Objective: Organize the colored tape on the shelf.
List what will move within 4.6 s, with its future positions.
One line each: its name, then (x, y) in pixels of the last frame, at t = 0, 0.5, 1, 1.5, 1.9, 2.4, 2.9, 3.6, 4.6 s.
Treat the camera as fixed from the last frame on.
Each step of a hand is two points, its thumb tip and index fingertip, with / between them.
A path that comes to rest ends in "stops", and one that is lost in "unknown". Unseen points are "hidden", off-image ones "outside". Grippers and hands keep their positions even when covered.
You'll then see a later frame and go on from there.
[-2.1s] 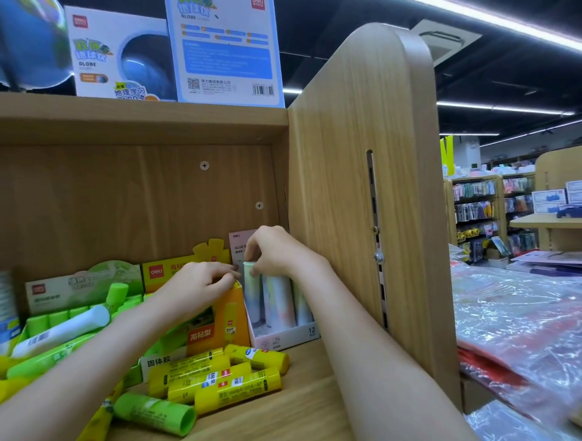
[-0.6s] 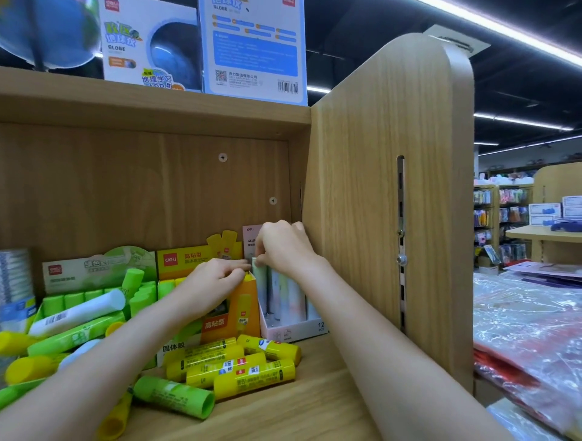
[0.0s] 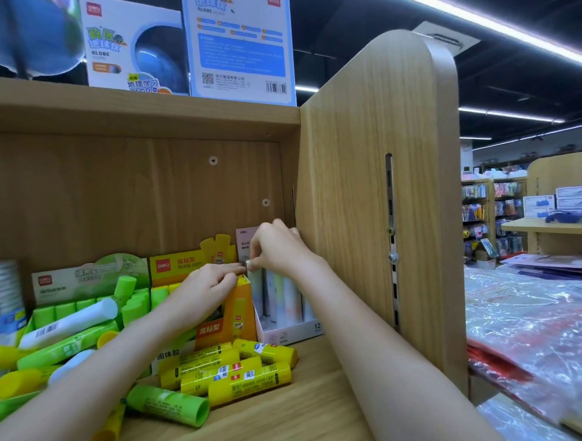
pastel green glue stick: (256, 289) (269, 316) (265, 315) (269, 296) (261, 275) (257, 287) (256, 287) (254, 288) (270, 319)
left hand: (235, 266)/(251, 257) (241, 267)/(253, 238) (236, 267)/(253, 268) (236, 266)/(254, 266) (240, 266)/(257, 272) (238, 274)/(257, 275) (236, 269)/(254, 270) (234, 267)/(239, 260) (233, 265)/(247, 261)
right hand: (244, 262)/(250, 257) (262, 239)/(271, 235) (263, 318)/(270, 298) (277, 256)/(249, 252) (272, 243)/(250, 234) (257, 259)/(253, 251) (255, 253)/(253, 253) (251, 246)/(248, 247) (261, 258)/(263, 262)

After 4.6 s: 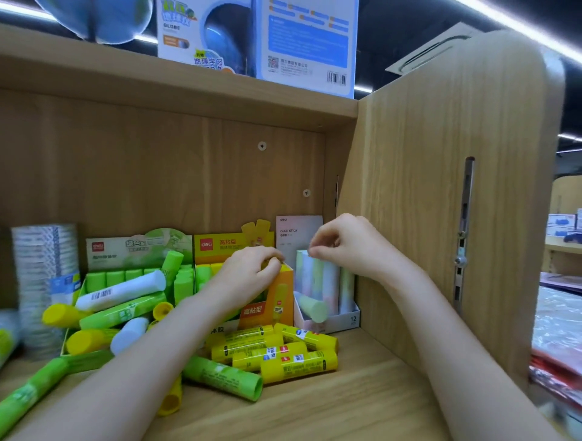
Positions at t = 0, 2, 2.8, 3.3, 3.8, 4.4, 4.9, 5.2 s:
pastel green glue stick: (312, 307) (298, 286) (293, 271) stops
pastel white glue stick: hidden hidden (330, 282) (295, 215) (295, 249) (291, 251) hidden hidden
left hand: (276, 251)/(287, 249) (280, 256)/(274, 266) (283, 251)/(294, 245) (274, 255)/(291, 249) (274, 256)/(293, 244) (276, 252)/(288, 244) (258, 262)/(273, 262) (248, 316)/(270, 299)
right hand: (307, 247)/(307, 251) (287, 257)/(291, 259) (322, 268)/(316, 254) (297, 197)/(296, 191) (307, 242)/(285, 246) (333, 236)/(300, 235) (316, 289)/(298, 291) (330, 366)/(304, 346)

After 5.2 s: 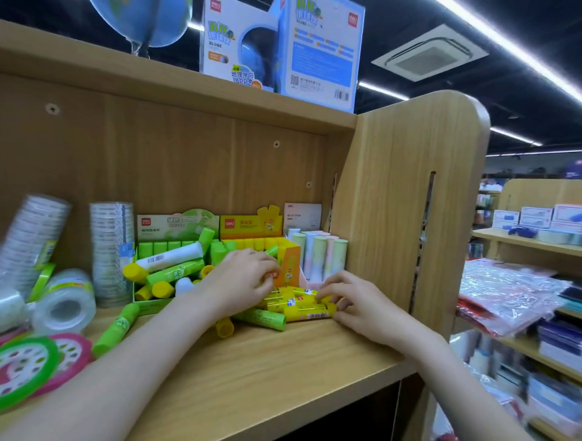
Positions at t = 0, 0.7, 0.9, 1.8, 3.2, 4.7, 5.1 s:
white glue stick with barcode: (169, 257) (192, 252) (190, 251) (295, 242) hidden (318, 262) (309, 244)
left hand: (277, 275)/(285, 266) (189, 255)/(201, 236) (187, 265)/(180, 242) (199, 251)/(206, 243) (269, 277)/(274, 255) (287, 310)/(292, 295) (286, 306)/(292, 292)
right hand: (330, 312)/(312, 299) (255, 313)/(257, 297) (233, 264)/(230, 256) (310, 218)/(306, 210) (310, 245)/(311, 229) (314, 239)/(309, 223) (308, 229)/(306, 220)

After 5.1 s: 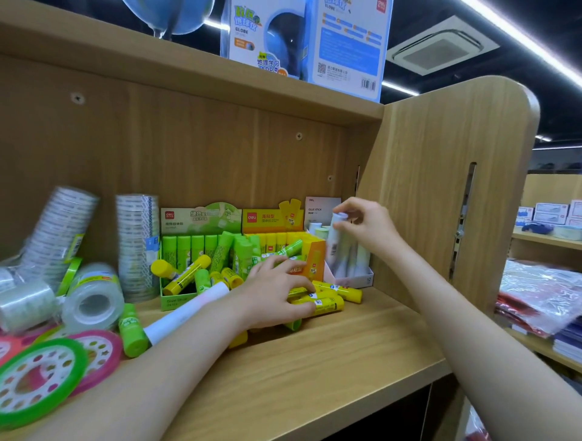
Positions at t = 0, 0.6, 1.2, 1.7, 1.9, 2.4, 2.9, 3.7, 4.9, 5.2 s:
white glue stick with barcode: (335, 238) (352, 255) (352, 255) (352, 254) (352, 255) (349, 254) (351, 255) (348, 251) (351, 252) (353, 253)
left hand: (315, 302)/(319, 288) (317, 301)/(320, 287) (319, 306)/(318, 291) (316, 306)/(318, 291) (318, 306)/(317, 291) (316, 301)/(318, 289) (322, 295)/(319, 275) (325, 287)/(331, 272) (324, 285)/(326, 274) (322, 284)/(326, 274)
right hand: (334, 223)/(331, 214) (349, 235)/(352, 232) (352, 233)/(354, 233) (372, 225)/(355, 217) (358, 234)/(351, 229) (349, 234)/(348, 231) (348, 234)/(349, 232) (344, 238)/(353, 235) (348, 243)/(354, 232) (349, 250)/(353, 224)

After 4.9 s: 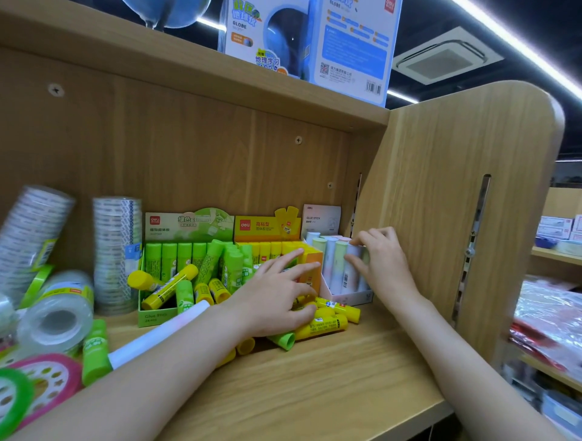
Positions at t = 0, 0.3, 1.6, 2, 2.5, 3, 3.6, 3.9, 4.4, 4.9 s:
white glue stick: (159, 334) (159, 334) (176, 353) (227, 316) (300, 319) (363, 253) (373, 238) (355, 248) (330, 255) (328, 262)
yellow glue stick: hidden hidden (254, 364) (243, 360) (274, 358) (283, 352) stops
left hand: (320, 303)/(322, 289) (318, 302)/(322, 289) (171, 366)/(184, 333) (220, 314)/(226, 310) (267, 325)/(265, 278) (307, 315)/(308, 296) (305, 313)/(307, 294) stops
right hand: (347, 256)/(354, 244) (348, 263)/(353, 235) (236, 378)/(243, 338) (241, 354)/(267, 285) (312, 318)/(309, 304) (365, 236)/(374, 223) (363, 225)/(381, 215) (357, 255)/(351, 241) (323, 254)/(334, 237) (331, 239)/(329, 237)

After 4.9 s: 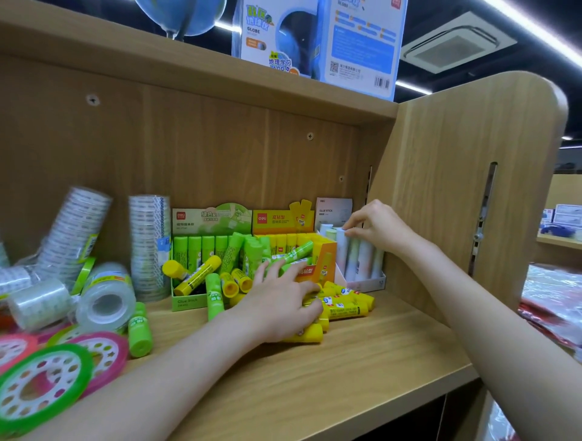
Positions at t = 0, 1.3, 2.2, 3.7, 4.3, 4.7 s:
white glue stick: (342, 251) (343, 251) (349, 251) (344, 253) (364, 237) (353, 255)
left hand: (321, 295)/(323, 280) (320, 293)/(323, 280) (326, 282)/(319, 271) (327, 271)/(332, 255) stops
right hand: (343, 229)/(342, 228) (342, 239)/(346, 232) (342, 239)/(347, 230) (318, 227)/(326, 219) (362, 208)/(364, 208) (352, 232)/(352, 230)

